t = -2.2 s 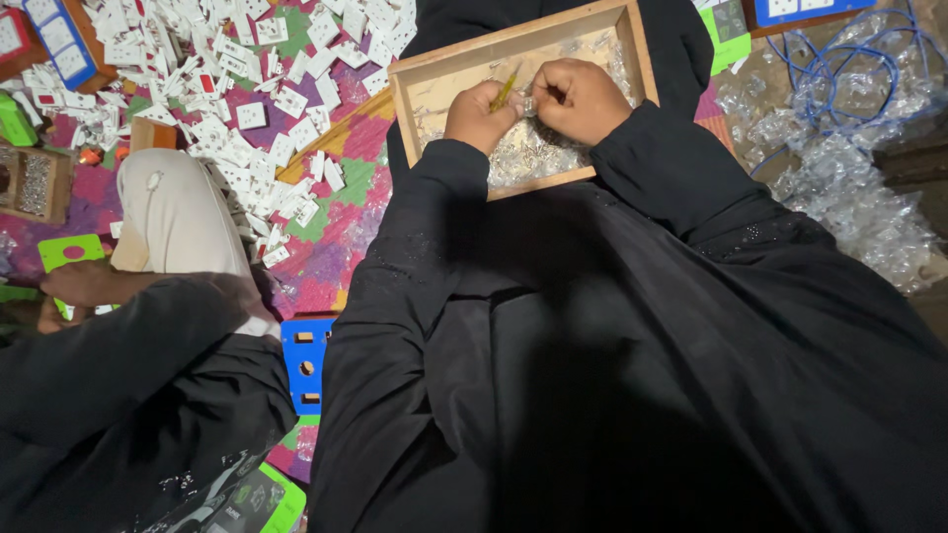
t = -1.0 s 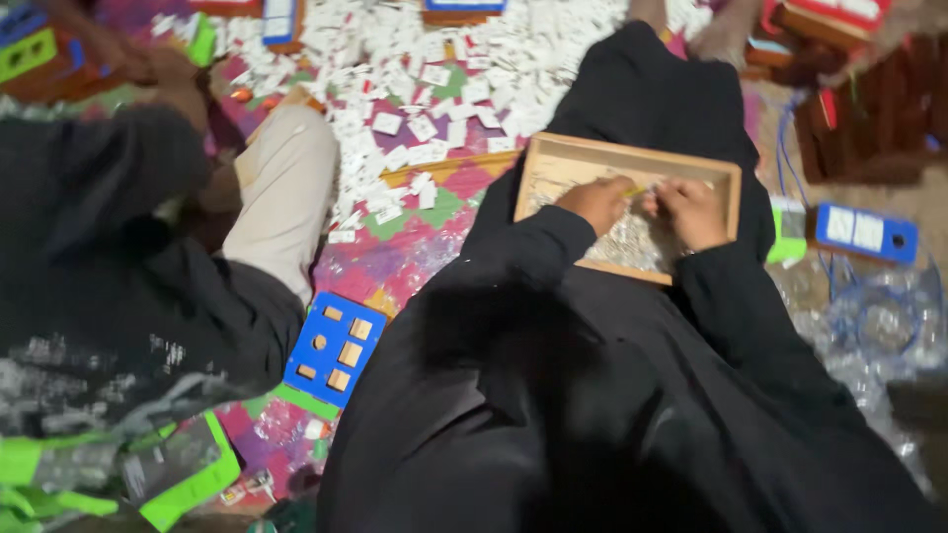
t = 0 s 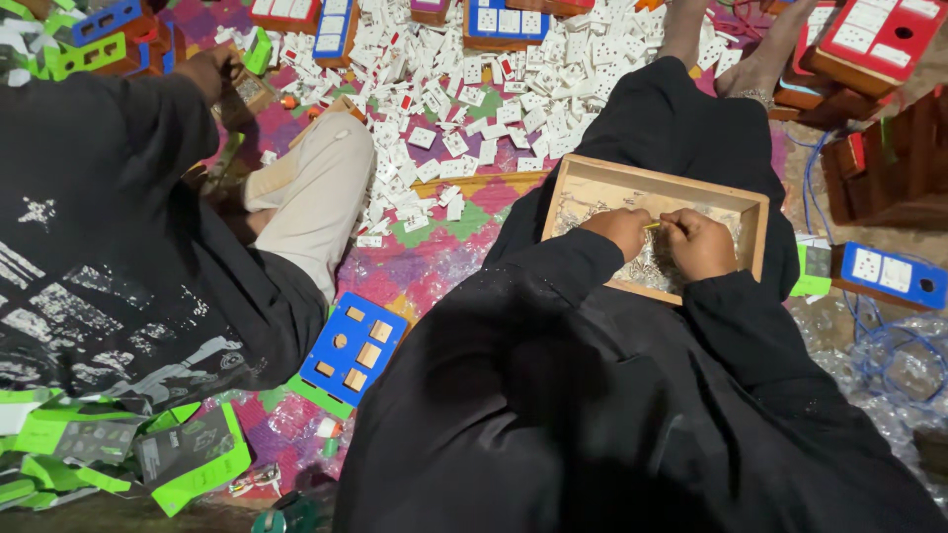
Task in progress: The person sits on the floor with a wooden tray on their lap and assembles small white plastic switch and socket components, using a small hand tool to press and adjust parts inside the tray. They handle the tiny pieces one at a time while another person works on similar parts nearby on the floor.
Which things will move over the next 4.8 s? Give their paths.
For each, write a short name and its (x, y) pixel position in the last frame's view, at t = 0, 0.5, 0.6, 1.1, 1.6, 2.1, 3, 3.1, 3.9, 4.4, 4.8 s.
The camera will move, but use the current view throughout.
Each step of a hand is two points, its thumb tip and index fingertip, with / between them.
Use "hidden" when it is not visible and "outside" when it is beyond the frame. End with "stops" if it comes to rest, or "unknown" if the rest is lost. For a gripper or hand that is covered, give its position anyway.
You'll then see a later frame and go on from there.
small yellow screwdriver: (653, 225) (658, 223) (658, 223) (663, 220) (659, 227) (658, 221) (645, 216) (650, 226) (625, 184) (493, 147) (672, 91)
left hand: (646, 226)/(651, 220) (662, 216)/(662, 212) (660, 217)/(663, 210) (661, 218)/(654, 210) (672, 234)/(667, 225) (670, 226)/(661, 225) (640, 220)/(636, 212) (649, 227)/(645, 220) (642, 187)/(635, 188) (490, 161)/(481, 152) (677, 92)/(671, 81)
right hand: (660, 215)/(660, 211) (665, 206)/(656, 204) (659, 208)/(650, 206) (661, 214)/(658, 223) (651, 236)/(660, 241) (652, 230)/(654, 236) (653, 256)/(648, 260) (658, 245)/(661, 249) (668, 205)/(660, 196) (668, 178)/(664, 173) (686, 129)/(687, 126)

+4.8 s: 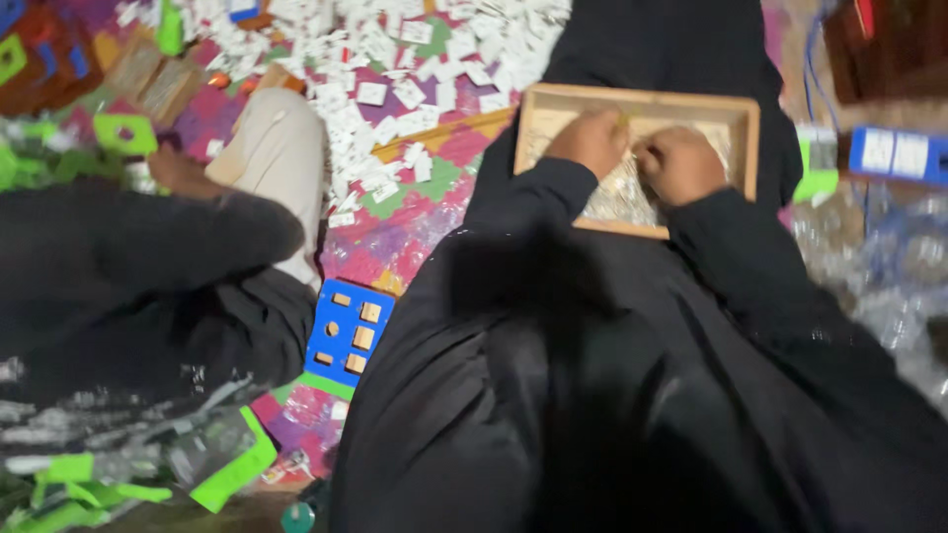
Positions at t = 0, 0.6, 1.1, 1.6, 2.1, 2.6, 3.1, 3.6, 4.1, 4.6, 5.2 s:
small yellow screwdriver: (622, 121) (627, 136) (632, 138) (637, 155) (640, 154) hidden hidden hidden hidden hidden hidden
left hand: (626, 124)/(620, 111) (642, 146)/(637, 139) (643, 147)/(631, 142) (649, 169)/(632, 161) (656, 159)/(647, 141) (645, 215)/(654, 194) (637, 218)/(635, 201) (616, 117)/(624, 95) (647, 173)/(640, 167) (644, 170)/(637, 172) (644, 175)/(636, 174)
right hand: (639, 152)/(640, 148) (636, 143)/(639, 130) (634, 149)/(634, 152) (637, 150)/(636, 158) (647, 160)/(645, 160) (634, 167)/(625, 160) (658, 146)/(657, 152) (654, 146)/(656, 151) (658, 167)/(659, 163) (656, 176)/(657, 173) (653, 179)/(657, 173)

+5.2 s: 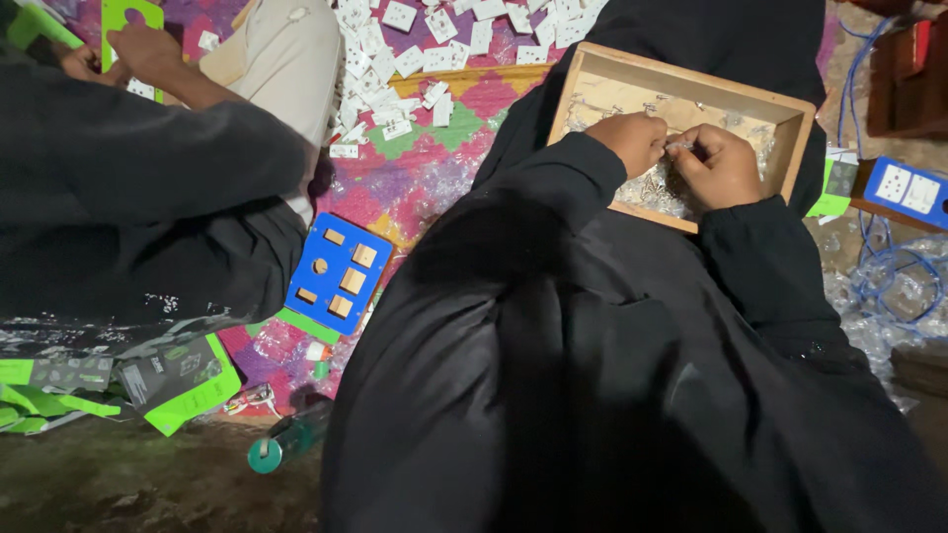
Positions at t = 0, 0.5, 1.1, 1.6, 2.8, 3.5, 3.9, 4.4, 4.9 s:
left hand: (670, 143)/(663, 142) (673, 150)/(664, 147) (667, 149)/(663, 144) (662, 147)/(657, 144) (677, 137)/(672, 136) (683, 149)/(679, 146) (684, 152)/(682, 148) stops

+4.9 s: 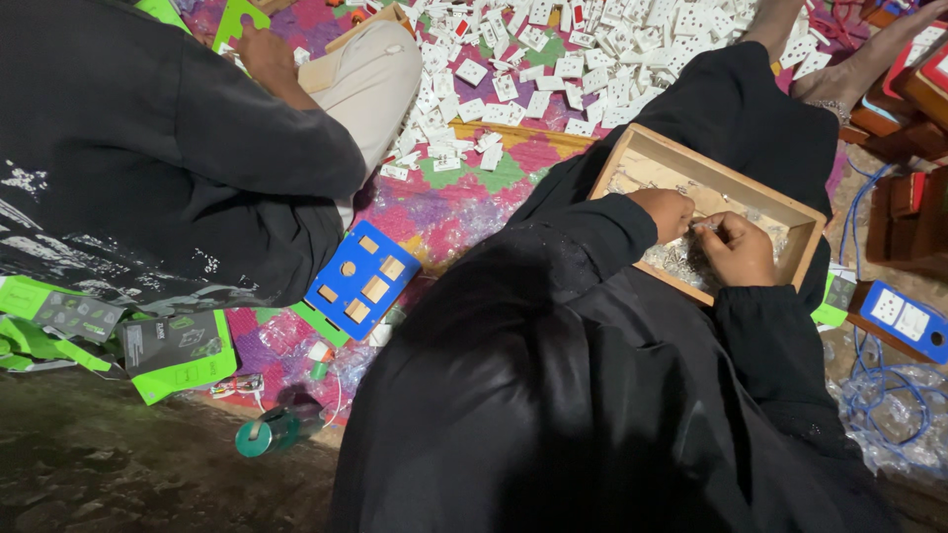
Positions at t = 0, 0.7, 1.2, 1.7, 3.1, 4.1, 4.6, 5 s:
small yellow screwdriver: hidden hidden hidden hidden hidden (719, 149) (738, 196) (735, 205)
small clear plastic screw packet: hidden hidden (694, 223) (708, 208) (751, 197) (765, 191) (763, 198) (754, 203)
left hand: (697, 227)/(694, 221) (722, 223)/(722, 219) (703, 413)/(775, 464) (675, 449)/(741, 480) (689, 133)/(696, 118) (695, 164)/(698, 152) (716, 203)/(731, 190) (715, 213)/(726, 200)
right hand: (701, 228)/(701, 225) (703, 229)/(709, 219) (694, 227)/(695, 225) (706, 211)/(708, 210) (743, 198)/(744, 201) (760, 188)/(752, 188) (769, 193)/(754, 195) (758, 191)/(745, 195)

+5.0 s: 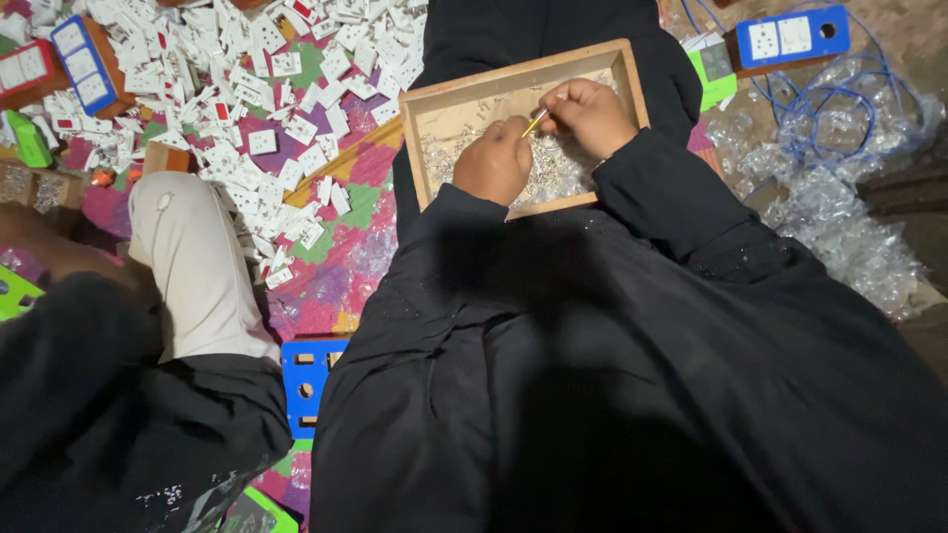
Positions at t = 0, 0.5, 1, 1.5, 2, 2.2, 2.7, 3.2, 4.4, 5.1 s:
small yellow screwdriver: (533, 124) (534, 112) (545, 94) (547, 97) (542, 102) (485, 73) (536, 107) (525, 101) (509, 111) (473, 117)
small clear plastic screw packet: (550, 107) (553, 94) (557, 80) hidden hidden hidden hidden hidden hidden hidden
left hand: (524, 142)/(524, 126) (535, 116)/(537, 105) (547, 101)/(535, 98) (546, 105)/(534, 105) (539, 107)/(531, 106) (492, 79)/(486, 85) (551, 111)/(541, 110) (547, 100)/(536, 106) (520, 115)/(514, 110) (480, 120)/(478, 112)
right hand: (544, 95)/(538, 105) (542, 95)/(534, 90) (549, 67)/(542, 79) (546, 88)/(545, 96) (551, 106)/(548, 111) (549, 161)/(546, 159) (545, 132)/(550, 125) (538, 107)/(538, 104) (547, 118)/(550, 119) (542, 120)/(536, 114)

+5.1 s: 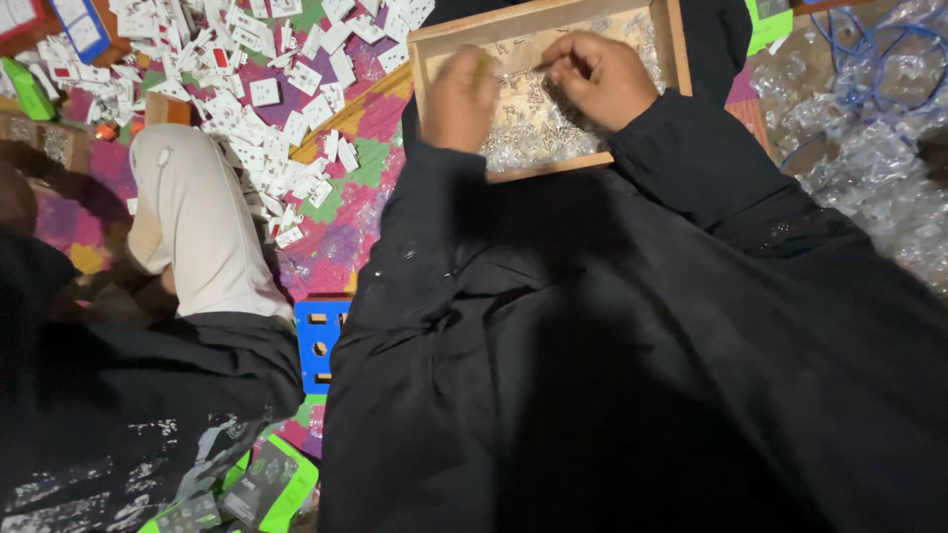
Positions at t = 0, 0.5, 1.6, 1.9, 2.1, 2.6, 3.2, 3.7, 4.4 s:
small yellow screwdriver: (481, 70) (346, 99) (518, 74) hidden hidden hidden (528, 72) (527, 72) (562, 67)
small clear plastic screw packet: hidden hidden (546, 82) (571, 68) (580, 54) (551, 66) (554, 75) (554, 79) (577, 53)
left hand: (489, 72)/(487, 64) (351, 121)/(339, 118) (536, 83)/(539, 60) (419, 22)/(426, 18) (175, 121)/(166, 99) (508, 56)/(504, 37) (546, 79)/(543, 79) (536, 87)/(532, 62) (550, 89)/(560, 52)
right hand: (556, 72)/(549, 65) (565, 61)/(563, 35) (558, 82)/(560, 86) (581, 64)/(582, 68) (593, 53)/(595, 55) (564, 66)/(563, 66) (557, 80)/(555, 70) (568, 76)/(563, 78) (577, 39)/(582, 44)

